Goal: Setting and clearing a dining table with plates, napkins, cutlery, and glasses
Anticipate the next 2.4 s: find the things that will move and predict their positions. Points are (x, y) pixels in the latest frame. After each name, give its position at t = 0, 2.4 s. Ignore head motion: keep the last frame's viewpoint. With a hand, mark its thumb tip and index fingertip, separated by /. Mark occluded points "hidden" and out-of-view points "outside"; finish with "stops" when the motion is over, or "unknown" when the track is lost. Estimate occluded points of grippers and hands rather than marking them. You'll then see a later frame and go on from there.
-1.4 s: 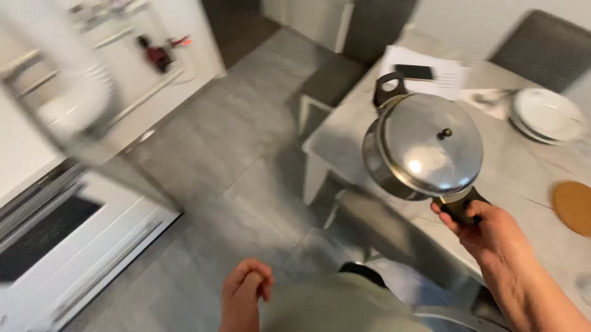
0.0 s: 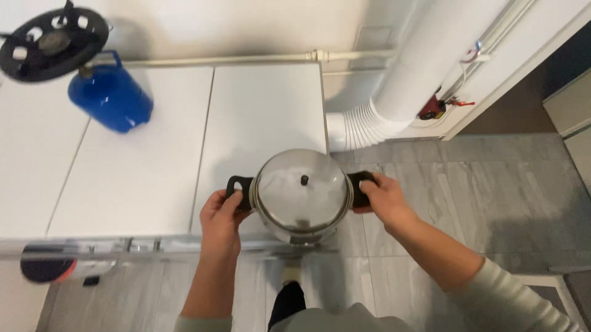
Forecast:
left hand: (242, 191)/(238, 192) outside
right hand: (362, 185)/(358, 179) outside

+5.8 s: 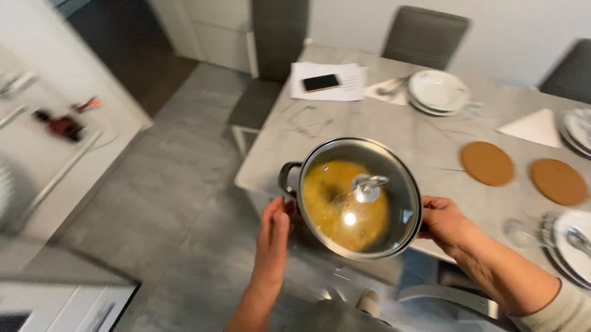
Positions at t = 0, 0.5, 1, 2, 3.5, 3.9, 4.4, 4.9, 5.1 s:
soup pot with glass lid: (358, 198) outside outside outside outside outside outside hidden hidden
left hand: (280, 215)/(280, 200) outside outside outside outside outside (34, 323)/(41, 309) unknown
right hand: (410, 219)/(404, 211) (230, 278)/(223, 273) (70, 268)/(69, 273) outside outside outside (48, 297)/(54, 300) outside outside

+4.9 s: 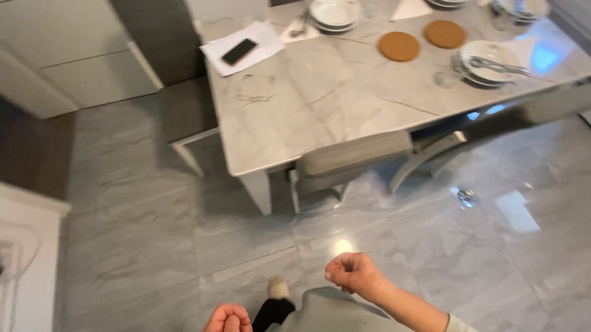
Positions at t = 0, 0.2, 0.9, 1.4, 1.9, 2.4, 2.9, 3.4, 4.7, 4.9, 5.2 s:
round cork trivet: (399, 46) (399, 46) (399, 46) (399, 46) (399, 46) (399, 46) (396, 48) (400, 32) outside outside outside
round cork trivet: (444, 34) (444, 34) (444, 34) (444, 34) (444, 34) (443, 31) (438, 38) (432, 28) outside outside hidden
right hand: (326, 275)/(331, 276) (356, 254)/(367, 262) (432, 168)/(461, 179) (513, 119)/(540, 117) (498, 66)/(522, 66) (443, 28)/(461, 29) (439, 36)/(461, 33) (442, 30)/(448, 22) outside outside outside

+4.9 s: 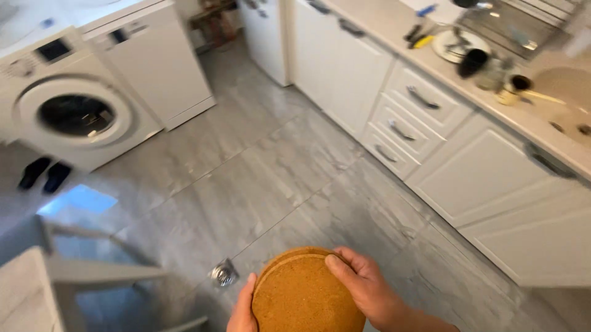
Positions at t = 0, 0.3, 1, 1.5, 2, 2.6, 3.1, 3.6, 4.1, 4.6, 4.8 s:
round cork trivet: (305, 297) (362, 263) (375, 160) (385, 114) (359, 143) (354, 168) (360, 166) (391, 163) (379, 162) stops
round cork trivet: (297, 253) hidden hidden hidden (349, 146) (346, 172) hidden hidden hidden hidden hidden
white drawer with metal handle: (386, 153) (386, 153) (386, 153) (386, 153) (386, 153) (384, 155) (363, 159) (363, 159) (363, 159) (363, 159) (365, 172)
left hand: (271, 299)/(256, 278) (323, 222)/(338, 234) (354, 136)/(354, 141) (368, 103)/(363, 107) (357, 142)/(353, 146) (352, 167)/(349, 170) (349, 164)/(347, 167) (348, 162)/(353, 167) (349, 163)/(353, 166) (340, 165)/(344, 170) (342, 165)/(347, 170)
right hand: (327, 260)/(331, 273) (372, 229)/(366, 221) (397, 138)/(396, 141) (412, 101)/(403, 109) (370, 161)/(368, 173) (371, 161)/(383, 157) (367, 154)/(365, 161) (399, 165)/(402, 170) (387, 168)/(388, 173) (357, 182)/(351, 188) (360, 188)/(358, 191)

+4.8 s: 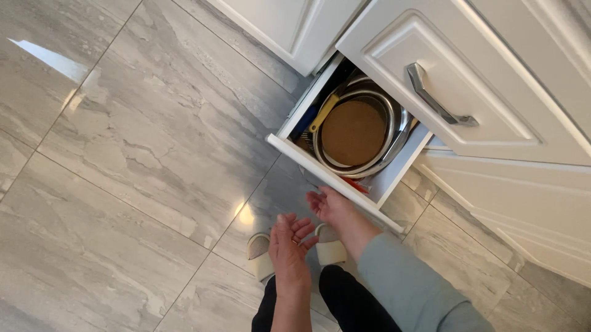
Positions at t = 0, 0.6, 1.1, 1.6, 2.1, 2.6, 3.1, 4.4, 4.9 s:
white drawer with metal handle: (331, 182) (356, 135) (367, 116) (370, 113) (370, 115) (370, 115) (370, 115) hidden hidden
left hand: (278, 219)/(293, 216) (285, 218)/(301, 218) (290, 216)/(303, 217) (295, 214)/(307, 215) (318, 249)/(318, 248) outside outside unknown
right hand: (320, 187)/(315, 191) (343, 141)/(344, 143) (392, 106)/(389, 110) (403, 94)/(394, 103) (366, 131)/(362, 149) (427, 298)/(436, 308) unknown

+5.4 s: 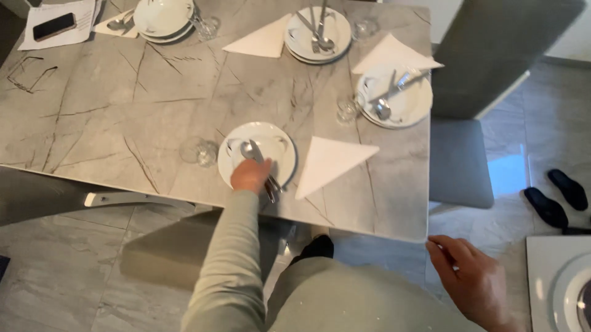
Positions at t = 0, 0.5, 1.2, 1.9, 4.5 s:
spoon, fork and knife set: (260, 168) (261, 168) (261, 164) (313, 160) hidden
spoon, fork and knife set: (392, 92) (392, 92) (385, 111) (396, 97) hidden
spoon, fork and knife set: (318, 32) (318, 32) (318, 32) (318, 32) (323, 15)
left hand: (269, 159)/(261, 174) (269, 168)/(266, 181) (265, 166)/(267, 176) (325, 174)/(320, 185) unknown
right hand: (433, 247)/(432, 241) (388, 163)/(389, 157) (396, 98)/(386, 96) (411, 97)/(415, 94) (322, 18)/(327, 25)

